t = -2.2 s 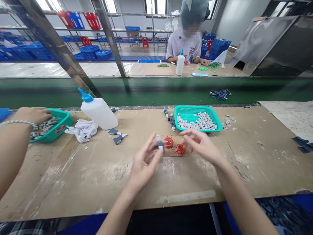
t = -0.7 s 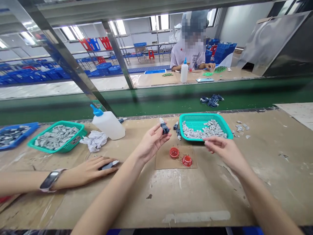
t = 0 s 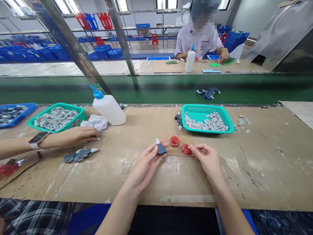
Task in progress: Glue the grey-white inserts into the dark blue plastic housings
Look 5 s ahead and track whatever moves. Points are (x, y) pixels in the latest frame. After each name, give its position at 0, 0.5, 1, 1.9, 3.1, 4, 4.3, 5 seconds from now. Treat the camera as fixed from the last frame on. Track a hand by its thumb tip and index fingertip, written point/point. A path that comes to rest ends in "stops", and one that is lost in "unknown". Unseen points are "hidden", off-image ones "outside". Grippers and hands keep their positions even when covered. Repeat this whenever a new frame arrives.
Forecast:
dark blue housing with grey tip: (160, 148) (165, 153) (170, 159) (122, 137) hidden (113, 137) stops
bunch of dark blue housings: (208, 93) (208, 93) (208, 93) (208, 93) (167, 99) (167, 116) stops
small grey-white insert: (190, 147) (191, 149) (180, 161) hidden hidden hidden hidden hidden
small grey-white insert: hidden hidden hidden hidden hidden hidden (208, 121) (193, 149)
left hand: (160, 147)/(163, 141) (166, 153)/(164, 146) (177, 161)/(172, 153) (123, 146)/(128, 134) (168, 91)/(169, 94) (161, 119)/(161, 117) (168, 131)/(166, 125) (159, 123)/(159, 120)
right hand: (190, 146)/(191, 149) (191, 149)/(193, 152) (178, 159)/(182, 162) (191, 114)/(190, 115) (174, 104)/(166, 99) (205, 112)/(205, 115) (210, 125)/(206, 122) (194, 146)/(193, 149)

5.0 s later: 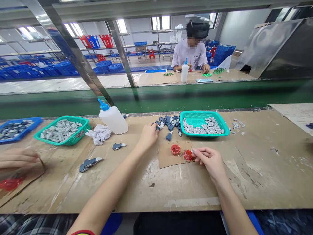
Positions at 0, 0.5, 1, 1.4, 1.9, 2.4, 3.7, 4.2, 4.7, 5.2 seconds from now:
dark blue housing with grey tip: (156, 127) (157, 143) (174, 156) (181, 161) (178, 162) (126, 152) (122, 147) stops
dark blue housing with grey tip: hidden hidden hidden hidden hidden hidden (159, 144) (179, 159) (181, 164) (176, 155)
small grey-white insert: (193, 152) (191, 152) (192, 155) (187, 163) (183, 165) hidden hidden hidden hidden hidden
small grey-white insert: hidden hidden hidden hidden hidden hidden (191, 151) (189, 160) (186, 167) (178, 160)
left hand: (160, 130)/(160, 126) (158, 144)/(158, 139) (176, 160)/(173, 152) (183, 165)/(181, 153) (181, 169)/(178, 151) (128, 156)/(129, 144) (160, 147)/(158, 140) (182, 163)/(174, 158) (186, 171)/(178, 166) (178, 163)/(176, 149)
right hand: (194, 149)/(194, 152) (191, 150)/(193, 154) (193, 154)/(195, 158) (187, 161)/(190, 164) (181, 163)/(187, 168) (201, 125)/(204, 125) (190, 150)/(194, 155) (191, 158)/(194, 163) (184, 165)/(189, 168) (182, 152)/(184, 163)

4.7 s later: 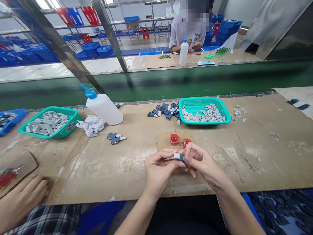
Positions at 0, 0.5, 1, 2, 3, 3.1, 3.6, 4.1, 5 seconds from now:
dark blue housing with grey tip: (179, 157) (174, 147) (105, 142) (103, 147) (103, 147) (103, 147) (103, 147) hidden hidden
dark blue housing with grey tip: hidden hidden hidden (140, 119) (156, 148) (163, 150) (181, 154) (185, 156) (134, 149)
small grey-white insert: (185, 159) (177, 152) hidden hidden hidden hidden hidden hidden hidden
small grey-white insert: hidden hidden hidden (192, 140) (192, 143) (195, 142) (188, 154) (190, 159) hidden
left hand: (185, 163)/(177, 158) (176, 155)/(174, 140) (109, 146)/(108, 137) (141, 119)/(142, 114) (157, 151)/(153, 145) (164, 153)/(160, 147) (184, 158)/(180, 150) (186, 161)/(186, 149) (123, 132)/(123, 123)
right hand: (183, 157)/(188, 159) (181, 144)/(183, 154) (200, 112)/(201, 110) (193, 140)/(193, 140) (193, 141)/(194, 143) (196, 141)/(197, 143) (189, 154)/(191, 156) (187, 159)/(192, 160) (205, 115)/(202, 114)

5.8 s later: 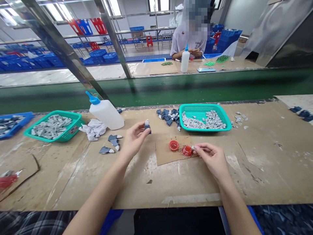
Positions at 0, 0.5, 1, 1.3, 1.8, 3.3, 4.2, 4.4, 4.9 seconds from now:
dark blue housing with grey tip: (147, 127) (154, 149) (178, 158) (179, 165) (161, 154) (123, 138) stops
dark blue housing with grey tip: hidden hidden hidden hidden hidden (152, 129) (147, 152) (147, 154) (157, 159)
small grey-white insert: (193, 148) (193, 150) (184, 160) (184, 168) (164, 158) hidden hidden hidden hidden
left hand: (150, 129)/(150, 124) (158, 152)/(153, 148) (181, 162)/(177, 150) (182, 168)/(179, 156) (164, 158)/(160, 142) (154, 132)/(155, 128) (150, 156)/(148, 150) (150, 158)/(148, 152) (159, 160)/(157, 156)
right hand: (194, 147)/(194, 148) (193, 149)/(194, 150) (186, 159)/(190, 155) (182, 164)/(185, 160) (192, 138)/(190, 138) (190, 127)/(190, 127) (194, 148)/(193, 149) (191, 149)/(193, 148) (194, 149)/(196, 150)

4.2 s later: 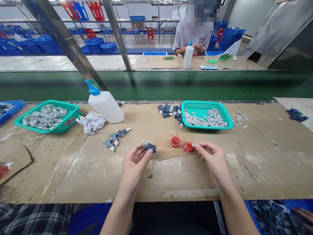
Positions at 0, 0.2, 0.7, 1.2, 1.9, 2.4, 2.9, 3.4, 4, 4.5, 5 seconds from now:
dark blue housing with grey tip: (150, 147) (150, 149) (159, 154) (178, 153) (183, 153) (128, 133) (111, 131) hidden hidden hidden hidden
dark blue housing with grey tip: hidden hidden hidden hidden hidden hidden hidden (164, 116) (152, 139) (176, 149) (185, 157)
small grey-white insert: (193, 145) (192, 145) (194, 146) (185, 154) (186, 157) hidden hidden hidden hidden hidden hidden
small grey-white insert: hidden hidden hidden hidden hidden hidden hidden (197, 141) (191, 145) (191, 153) (188, 161)
left hand: (153, 151)/(150, 145) (153, 152)/(149, 147) (162, 155)/(159, 151) (181, 157)/(177, 149) (186, 160)/(183, 143) (129, 138)/(133, 128) (159, 116)/(160, 112) (162, 120)/(165, 119) (148, 138)/(151, 133) (175, 151)/(173, 144) (185, 159)/(186, 148)
right hand: (196, 144)/(195, 145) (193, 145)/(194, 144) (196, 145)/(198, 146) (187, 154)/(188, 155) (186, 156)/(189, 161) (202, 115)/(198, 116) (200, 113)/(197, 114) (199, 142)/(197, 140) (192, 146)/(193, 148) (194, 153)/(196, 155) (186, 158)/(192, 159)

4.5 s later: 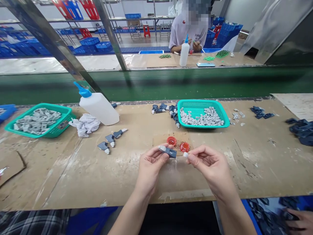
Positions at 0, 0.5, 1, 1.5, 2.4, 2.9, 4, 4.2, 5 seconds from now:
dark blue housing with grey tip: (169, 152) (178, 160) (154, 140) (116, 131) (113, 133) (111, 134) hidden hidden hidden
dark blue housing with grey tip: hidden hidden hidden hidden (143, 116) (145, 133) (166, 148) (164, 150) (172, 156)
small grey-white insert: (185, 155) (182, 163) (156, 145) hidden hidden hidden hidden hidden hidden
small grey-white insert: hidden hidden hidden hidden (202, 139) (187, 148) (182, 153) (190, 150) (178, 158)
left hand: (170, 153)/(167, 145) (180, 162)/(180, 150) (158, 147)/(155, 132) (119, 131)/(114, 115) (146, 119)/(144, 116) (144, 133)/(147, 128) (167, 151)/(167, 141) (163, 149)/(165, 142) (173, 157)/(171, 147)
right hand: (188, 155)/(190, 157) (180, 161)/(186, 161) (188, 132)/(185, 138) (190, 116)/(188, 116) (204, 141)/(200, 139) (188, 146)/(189, 148) (185, 152)/(184, 153) (191, 150)/(191, 151) (179, 156)/(180, 158)

